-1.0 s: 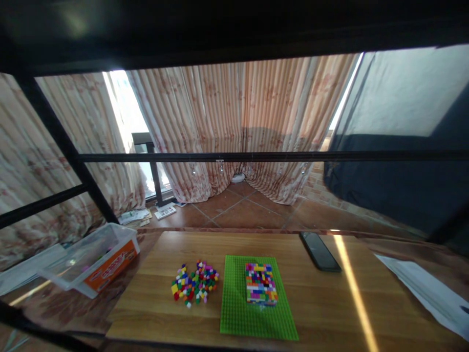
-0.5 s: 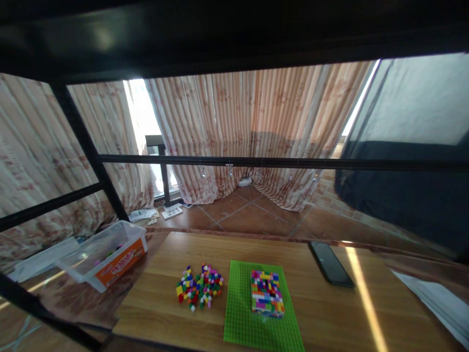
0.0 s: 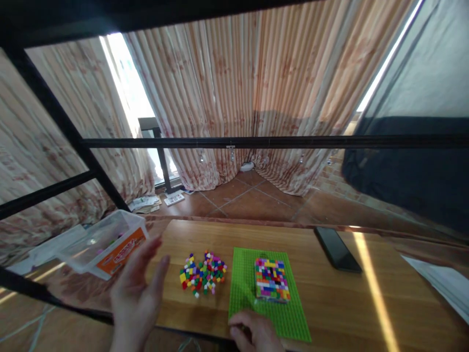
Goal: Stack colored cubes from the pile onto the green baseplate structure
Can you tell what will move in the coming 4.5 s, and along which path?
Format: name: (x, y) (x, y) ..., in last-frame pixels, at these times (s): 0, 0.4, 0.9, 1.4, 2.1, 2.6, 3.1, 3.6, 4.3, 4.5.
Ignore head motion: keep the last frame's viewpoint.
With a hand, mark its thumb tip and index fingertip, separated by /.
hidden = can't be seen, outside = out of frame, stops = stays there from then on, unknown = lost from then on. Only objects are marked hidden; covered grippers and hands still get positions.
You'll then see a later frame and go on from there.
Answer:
magenta brick: (217, 260) (217, 260) (217, 259) (235, 264) (254, 279) (269, 271) (266, 275) (264, 279) (258, 271) (261, 265)
left hand: (163, 258)/(158, 250) (181, 280)/(179, 267) (190, 278)/(191, 265) (216, 270)/(214, 259) (248, 270)/(247, 264) unknown
right hand: (237, 326)/(229, 327) (222, 265)/(215, 267) (217, 262)/(214, 261) (236, 266)/(231, 266) (256, 283)/(253, 285) (272, 274)/(270, 274) (275, 277)/(274, 275) (269, 276)/(266, 279) (281, 272)/(276, 280) (287, 270)/(282, 272)

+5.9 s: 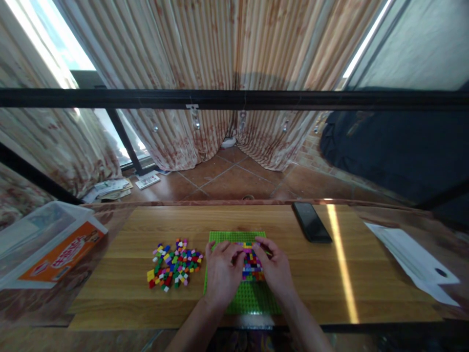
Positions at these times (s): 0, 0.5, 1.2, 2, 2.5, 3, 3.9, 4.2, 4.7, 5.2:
small pink cube: hidden hidden hidden hidden hidden hidden hidden (221, 263) (242, 251) hidden
left hand: (243, 253)/(247, 254) (236, 253)/(239, 244) (243, 246)/(243, 243) (244, 247)/(244, 245) (223, 250)/(224, 244) (178, 286)/(181, 281) (188, 277)/(193, 279) (219, 261)/(224, 263) (239, 251)/(244, 253) (241, 252)/(240, 240)
right hand: (255, 245)/(254, 240) (251, 246)/(252, 240) (251, 246)/(251, 240) (252, 247)/(249, 241) (265, 240)/(259, 239) (263, 244)/(259, 244) stops

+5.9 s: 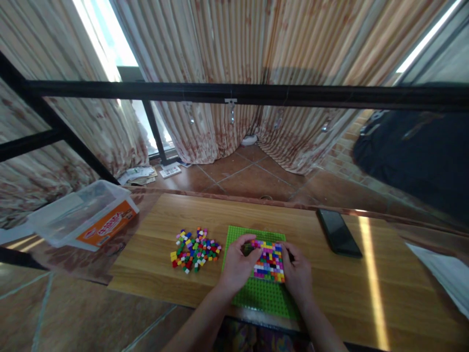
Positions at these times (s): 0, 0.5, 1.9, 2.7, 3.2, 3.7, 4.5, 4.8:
yellow brick: (174, 255) hidden (232, 256) (259, 244) (259, 243) (263, 244) hidden hidden
left hand: (258, 251)/(257, 239) (187, 259)/(187, 253) (230, 258)/(234, 254) (256, 247)/(260, 250) (255, 245)/(258, 238) (257, 246)/(262, 245) (168, 264)/(172, 259) (172, 264)/(178, 262)

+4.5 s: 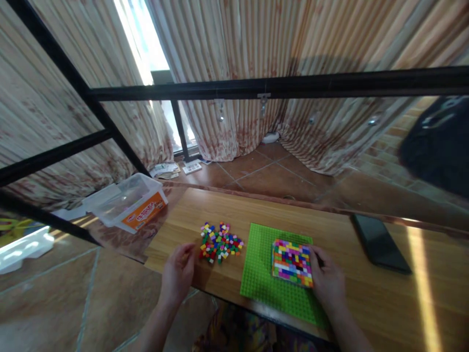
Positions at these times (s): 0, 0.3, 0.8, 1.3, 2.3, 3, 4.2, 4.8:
left hand: (195, 251)/(198, 248) (198, 252)/(203, 250) (209, 251)/(214, 251) (206, 252)/(212, 251) (215, 245)/(218, 245) (270, 247)/(277, 241) (274, 239)/(277, 238) (277, 241)/(281, 241)

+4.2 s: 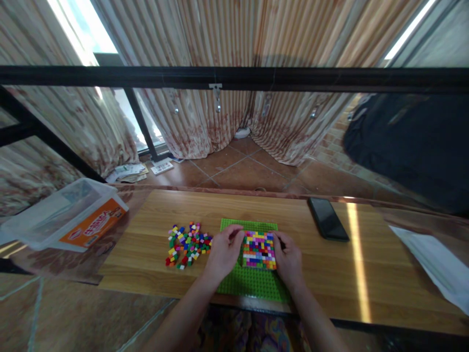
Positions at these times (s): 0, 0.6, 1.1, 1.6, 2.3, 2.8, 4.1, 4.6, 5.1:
small green cube: hidden hidden hidden hidden (225, 248) (242, 241) (245, 240) (245, 240) hidden
left hand: (242, 233)/(245, 231) (245, 234)/(248, 233) (215, 235)/(221, 230) (181, 239)/(189, 235) (224, 251)/(230, 250) (241, 247)/(245, 245) (244, 244)/(246, 244) (244, 241)/(246, 239) (246, 237)/(248, 234)

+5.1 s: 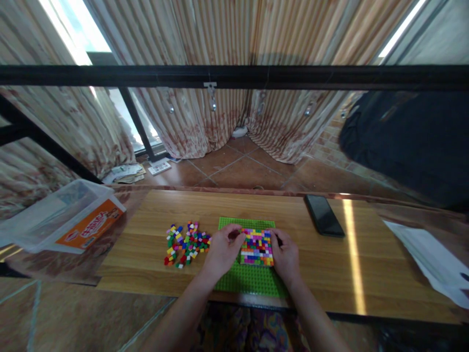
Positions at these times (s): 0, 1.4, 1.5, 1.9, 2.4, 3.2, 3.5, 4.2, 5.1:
left hand: (243, 234)/(245, 232) (174, 274)/(179, 272) (174, 273)/(180, 268) (179, 267)/(182, 269) (179, 264)/(183, 268) (188, 253)/(189, 250) (221, 251)/(224, 254) (247, 242)/(254, 238) (245, 241)/(253, 234)

